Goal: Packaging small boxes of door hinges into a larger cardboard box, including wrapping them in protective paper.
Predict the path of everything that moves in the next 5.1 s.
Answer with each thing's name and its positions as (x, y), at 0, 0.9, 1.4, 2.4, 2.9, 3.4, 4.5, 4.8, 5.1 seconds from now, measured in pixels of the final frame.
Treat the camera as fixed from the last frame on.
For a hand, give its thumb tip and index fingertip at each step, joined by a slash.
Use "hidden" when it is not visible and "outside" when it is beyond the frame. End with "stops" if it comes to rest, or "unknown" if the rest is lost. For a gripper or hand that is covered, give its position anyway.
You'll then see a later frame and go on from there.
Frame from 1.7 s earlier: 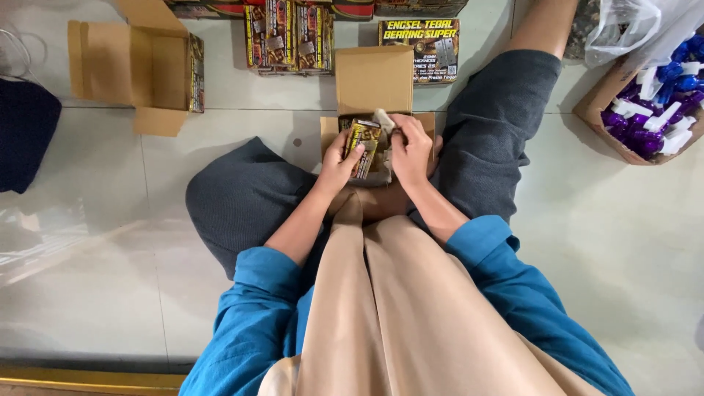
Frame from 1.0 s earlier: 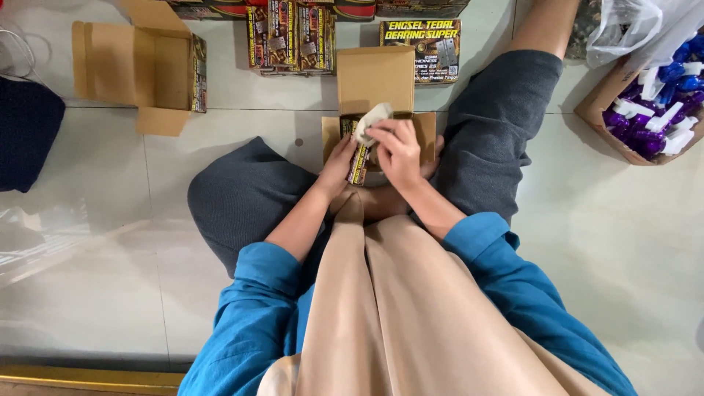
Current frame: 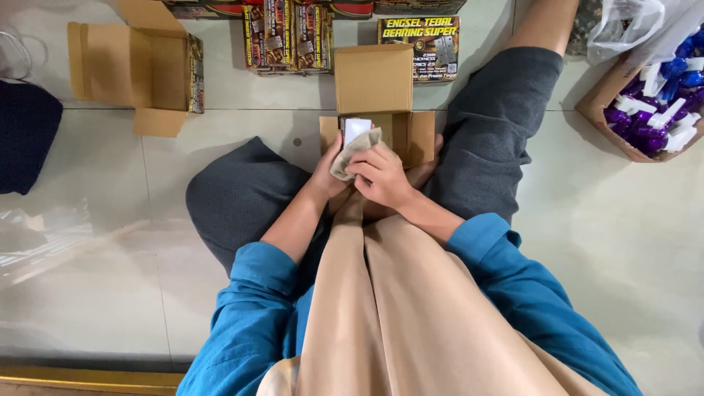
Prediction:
beige wiping cloth: (353, 155) (388, 134) (393, 190) (373, 188) (382, 183) (402, 148) (408, 145) (405, 127) (383, 147)
small printed hinge box: (355, 137) (366, 160) (367, 138) (347, 134) (347, 142) (334, 142) stops
small printed hinge box: (277, 31) (277, 31) (277, 31) (277, 31) (277, 31) (279, 30) (343, 140) (354, 139) (351, 133)
left hand: (338, 131)/(369, 125) (362, 144)/(381, 156) (373, 150)/(349, 117) (354, 142)/(326, 121) (355, 142)/(322, 116) (303, 56)/(258, 40) (352, 153)/(340, 127) (364, 156)/(349, 127) (359, 148)/(342, 124)
right hand: (357, 168)/(348, 168) (392, 131)/(393, 120) (365, 152)/(370, 146) (362, 153)/(365, 144) (364, 146)/(369, 133) (406, 110)/(436, 138) (416, 132)/(412, 119) (413, 117)/(416, 111) (389, 128)/(390, 125)

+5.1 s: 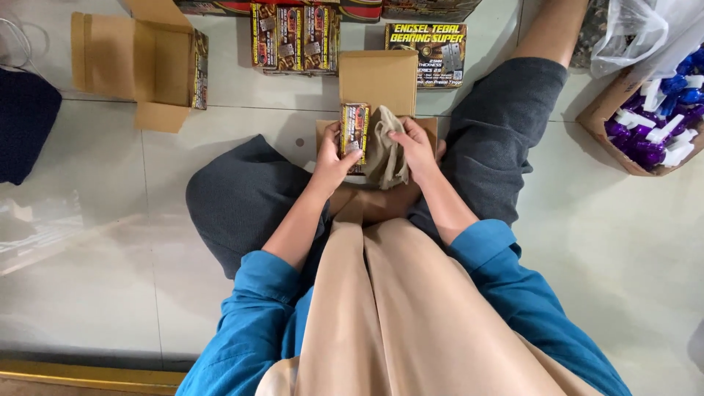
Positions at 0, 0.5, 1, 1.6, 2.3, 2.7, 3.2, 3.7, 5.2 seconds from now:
beige wiping cloth: (385, 148) (413, 140) (372, 159) (362, 152) (364, 144) (362, 133) (368, 117) (359, 127) (373, 124)
small printed hinge box: (354, 133) (308, 117) (315, 118) (320, 120) (324, 120) (361, 157) (363, 150) (352, 148) (353, 142)
left hand: (361, 149)/(345, 124) (309, 121)/(303, 112) (319, 123)/(312, 108) (323, 124)/(317, 108) (310, 119)/(314, 103) (351, 133)/(363, 128) (353, 132)/(371, 139) (347, 127)/(367, 136) (360, 150)/(357, 125)
right hand: (392, 130)/(393, 127) (430, 107)/(416, 109) (361, 135)/(358, 120) (353, 122)/(355, 120) (362, 109)/(362, 108) (370, 142)/(372, 128) (368, 132)/(360, 114) (356, 136)/(354, 116) (374, 131)/(362, 121)

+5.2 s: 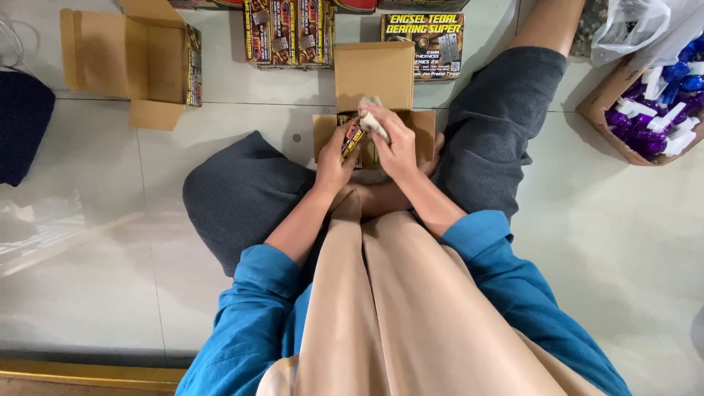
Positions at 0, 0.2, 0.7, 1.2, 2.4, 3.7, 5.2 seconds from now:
beige wiping cloth: (372, 119) (366, 121) (383, 128) (346, 142) (358, 160) (400, 135) (389, 140)
small printed hinge box: (352, 137) (351, 142) (344, 138) (339, 134) (331, 132) (359, 146) (360, 145)
left hand: (359, 145)/(355, 120) (365, 146)/(359, 125) (340, 122)/(336, 119) (330, 121)/(335, 111) (323, 124)/(322, 113) (360, 143)/(363, 132) (356, 138)/(363, 130)
right hand: (373, 125)/(360, 116) (363, 132)/(353, 122) (382, 125)/(380, 113) (359, 145)/(343, 134) (350, 160)/(343, 150) (403, 126)/(394, 121) (391, 127)/(374, 117)

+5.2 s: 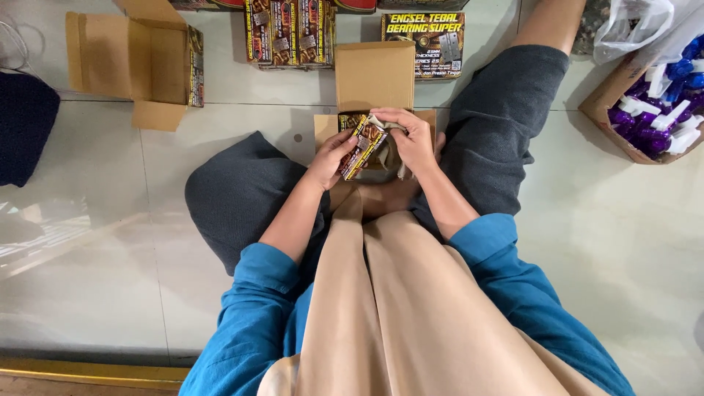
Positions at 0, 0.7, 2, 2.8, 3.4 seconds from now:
beige wiping cloth: (389, 141) (361, 141) (357, 157) (364, 137) (356, 148)
small printed hinge box: (361, 146) (342, 130) (329, 119) (334, 121) (352, 144)
left hand: (356, 139)/(363, 131) (334, 120)/(346, 118) (325, 120)/(332, 109) (336, 122)/(336, 115) (342, 125)/(371, 128)
right hand: (391, 128)/(375, 118) (360, 144)/(350, 138) (355, 162)/(351, 156) (364, 139)/(363, 142) (354, 152)/(350, 148)

